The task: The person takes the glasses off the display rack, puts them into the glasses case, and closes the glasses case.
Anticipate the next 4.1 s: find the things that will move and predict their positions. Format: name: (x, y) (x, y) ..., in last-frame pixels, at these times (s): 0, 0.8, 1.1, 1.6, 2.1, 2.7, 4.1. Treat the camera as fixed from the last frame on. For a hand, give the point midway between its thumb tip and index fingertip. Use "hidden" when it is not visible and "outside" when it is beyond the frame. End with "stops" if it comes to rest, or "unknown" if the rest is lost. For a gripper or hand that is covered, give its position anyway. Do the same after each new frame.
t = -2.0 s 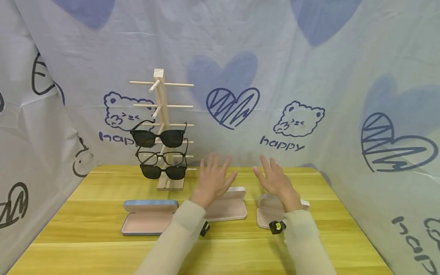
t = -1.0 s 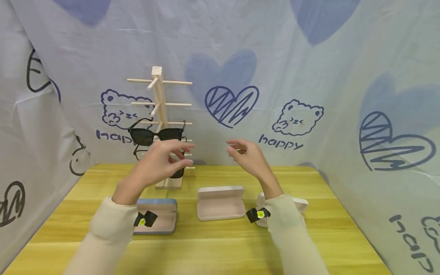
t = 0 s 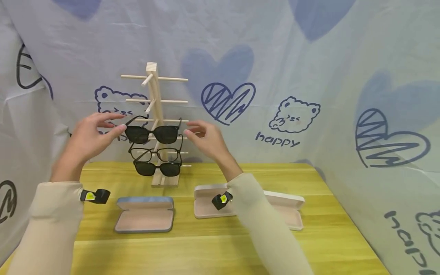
black sunglasses: (152, 134) (152, 131) (152, 126) (151, 128) (155, 138) (171, 151) (193, 178)
left hand: (129, 121) (129, 123) (126, 118) (123, 120) (125, 129) (142, 143) (165, 169)
right hand: (186, 129) (180, 125) (181, 120) (184, 120) (189, 128) (200, 140) (219, 165)

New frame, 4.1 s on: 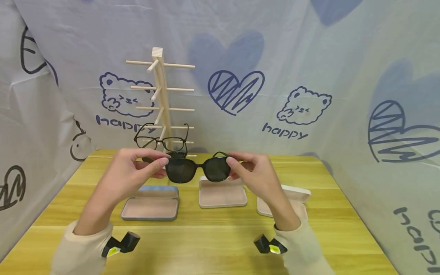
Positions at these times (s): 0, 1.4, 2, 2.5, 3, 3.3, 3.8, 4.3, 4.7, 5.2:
black sunglasses: (199, 169) (204, 180) (203, 181) (204, 182) (206, 184) (205, 184) (204, 187) (200, 190) (194, 193) (184, 194)
left hand: (171, 159) (179, 170) (179, 169) (179, 172) (183, 173) (183, 175) (182, 178) (179, 181) (174, 184) (166, 184)
right hand: (225, 157) (226, 169) (225, 171) (225, 173) (226, 175) (226, 175) (225, 176) (221, 179) (216, 182) (207, 183)

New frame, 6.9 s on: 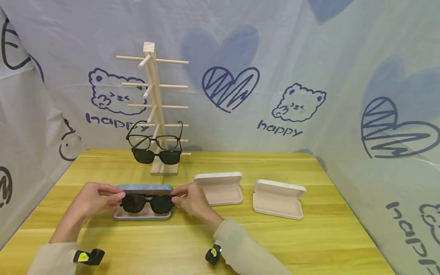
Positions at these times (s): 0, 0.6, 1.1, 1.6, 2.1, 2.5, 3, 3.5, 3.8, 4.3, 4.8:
left hand: (128, 191) (125, 193) (124, 193) (123, 194) (124, 195) (124, 198) (121, 197) (122, 180) (124, 182) (123, 184) (123, 186)
right hand: (173, 194) (170, 197) (169, 197) (168, 196) (168, 194) (169, 195) (174, 191) (172, 184) (170, 184) (169, 185) (168, 188)

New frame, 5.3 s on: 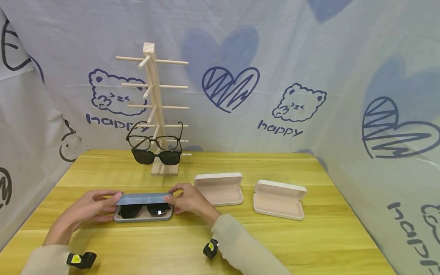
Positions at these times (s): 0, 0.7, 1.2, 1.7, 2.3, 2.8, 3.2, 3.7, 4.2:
left hand: (124, 190) (125, 195) (124, 202) (125, 200) (121, 147) (128, 134) (133, 137) stops
right hand: (167, 193) (168, 197) (170, 201) (170, 202) (181, 169) (188, 144) (184, 145) (182, 143) (180, 141)

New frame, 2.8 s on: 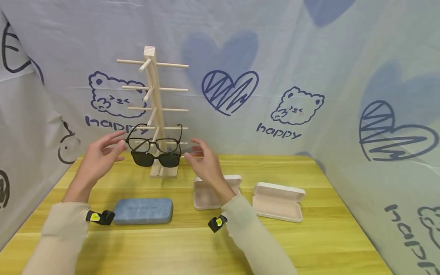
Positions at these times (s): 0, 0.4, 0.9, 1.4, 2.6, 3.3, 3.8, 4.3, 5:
black-framed clear glasses: (153, 144) (153, 144) (153, 144) (154, 144) (169, 153) (187, 163) (195, 167) (197, 173) (200, 180)
left hand: (127, 136) (132, 139) (135, 139) (134, 138) (144, 153) (162, 161) (168, 159) (170, 163) (174, 170)
right hand: (187, 146) (183, 147) (181, 146) (179, 143) (194, 143) (212, 150) (218, 156) (220, 162) (223, 172)

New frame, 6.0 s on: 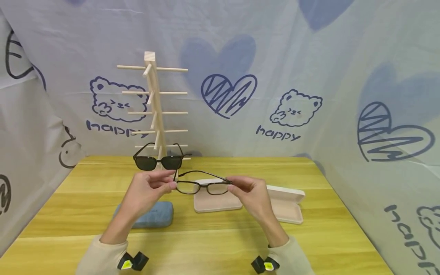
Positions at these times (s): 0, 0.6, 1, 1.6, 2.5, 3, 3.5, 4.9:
black-framed clear glasses: (203, 187) (203, 188) (202, 190) (200, 191) (203, 191) (203, 191) (208, 190) (219, 196)
left hand: (177, 176) (178, 176) (177, 179) (176, 178) (180, 182) (181, 183) (185, 184) (199, 193)
right hand: (225, 180) (224, 182) (224, 182) (222, 185) (223, 184) (224, 182) (227, 181) (235, 187)

